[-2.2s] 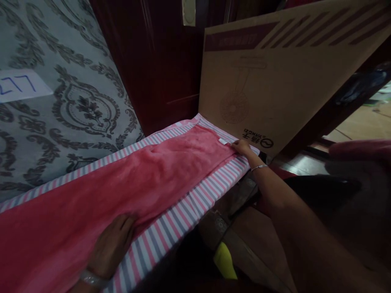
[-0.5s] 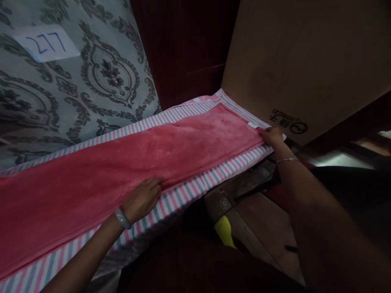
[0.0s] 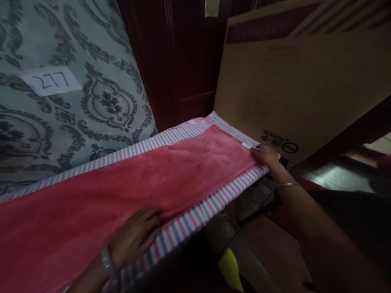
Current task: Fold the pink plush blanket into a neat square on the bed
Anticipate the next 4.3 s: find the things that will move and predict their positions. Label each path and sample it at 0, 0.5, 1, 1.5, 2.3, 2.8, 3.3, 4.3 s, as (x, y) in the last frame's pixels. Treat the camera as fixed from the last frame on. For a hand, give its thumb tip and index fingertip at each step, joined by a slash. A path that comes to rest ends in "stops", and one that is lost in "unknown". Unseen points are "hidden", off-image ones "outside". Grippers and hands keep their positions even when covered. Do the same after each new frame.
pink plush blanket: (122, 194) (146, 194) (159, 185) (165, 182) (173, 174) (168, 171) (158, 165) (147, 171)
left hand: (156, 223)/(161, 223) (139, 157)/(140, 157) (138, 150)/(134, 154) (138, 150)/(136, 154) (166, 138)/(162, 140) (182, 144)/(180, 143) (219, 169)/(219, 168) (218, 177)/(219, 172)

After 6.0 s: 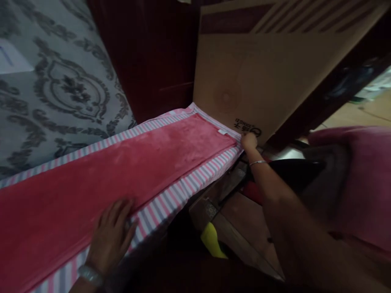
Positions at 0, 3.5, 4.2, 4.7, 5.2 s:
pink plush blanket: hidden (62, 211) (128, 180) (139, 176) (140, 167)
left hand: (133, 221)/(133, 201) (146, 184)/(152, 177) (98, 159)/(91, 156) (98, 164)/(92, 159) unknown

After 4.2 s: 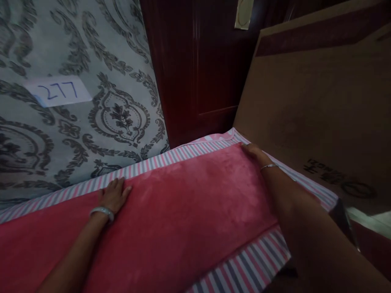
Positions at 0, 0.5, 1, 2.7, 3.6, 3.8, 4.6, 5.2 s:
pink plush blanket: (153, 224) (166, 218) (169, 207) (138, 251) (130, 257) (128, 256) (98, 280) (101, 272)

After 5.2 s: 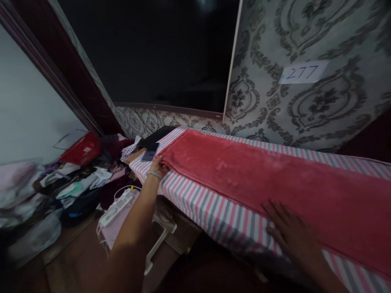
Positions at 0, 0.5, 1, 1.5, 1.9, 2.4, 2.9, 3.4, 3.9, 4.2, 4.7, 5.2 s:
pink plush blanket: (275, 179) (309, 192) (333, 203) (346, 207) (341, 209) (341, 209) (354, 212) (351, 207) (344, 208) (347, 207) (353, 208) (353, 208)
left hand: (164, 156)/(162, 159) (202, 131)/(199, 133) (252, 193)/(260, 192) (253, 190)/(264, 185) (252, 201)/(267, 199) (254, 197)/(268, 193) (259, 205)/(269, 198) (229, 183)/(232, 178) (218, 179)/(222, 174) (217, 179)/(221, 173) (217, 173)/(218, 172) (211, 174)/(215, 174)
right hand: (268, 225)/(262, 204) (265, 219)/(260, 202) (287, 191)/(281, 184) unknown

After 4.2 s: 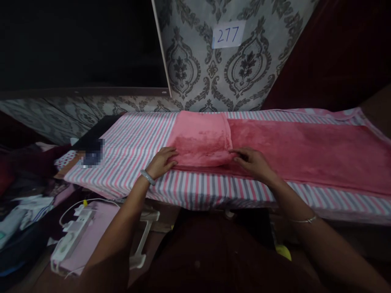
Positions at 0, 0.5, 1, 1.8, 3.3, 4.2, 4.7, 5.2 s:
pink plush blanket: (266, 149) (269, 148) (271, 148) (276, 149) (277, 145) (269, 146) (251, 142) (254, 144)
left hand: (177, 161)/(179, 154) (174, 155)/(176, 154) (169, 158)/(174, 157) (174, 153)/(177, 154) (217, 113)/(216, 117) (209, 105)/(207, 102) (181, 114)/(177, 115) unknown
right hand: (233, 157)/(228, 152) (234, 149)/(231, 146) (233, 168)/(226, 165) (230, 158)/(224, 157) (224, 168)/(219, 163) (232, 151)/(228, 140) (206, 121)/(211, 115) (206, 125)/(212, 119)

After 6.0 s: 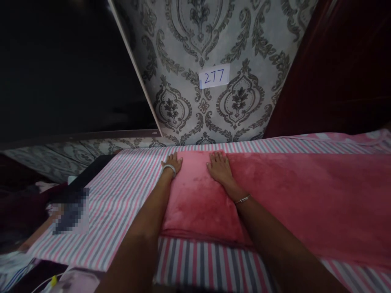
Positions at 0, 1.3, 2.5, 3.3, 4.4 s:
pink plush blanket: (269, 198) (269, 198) (272, 198) (217, 200) (221, 200)
left hand: (182, 157)/(177, 152) (197, 210)/(194, 191) (162, 214)/(154, 202) (158, 227)/(162, 208) (155, 247)/(158, 228)
right hand: (209, 162)/(211, 154) (205, 203)/(205, 186) (207, 159)/(204, 149) unknown

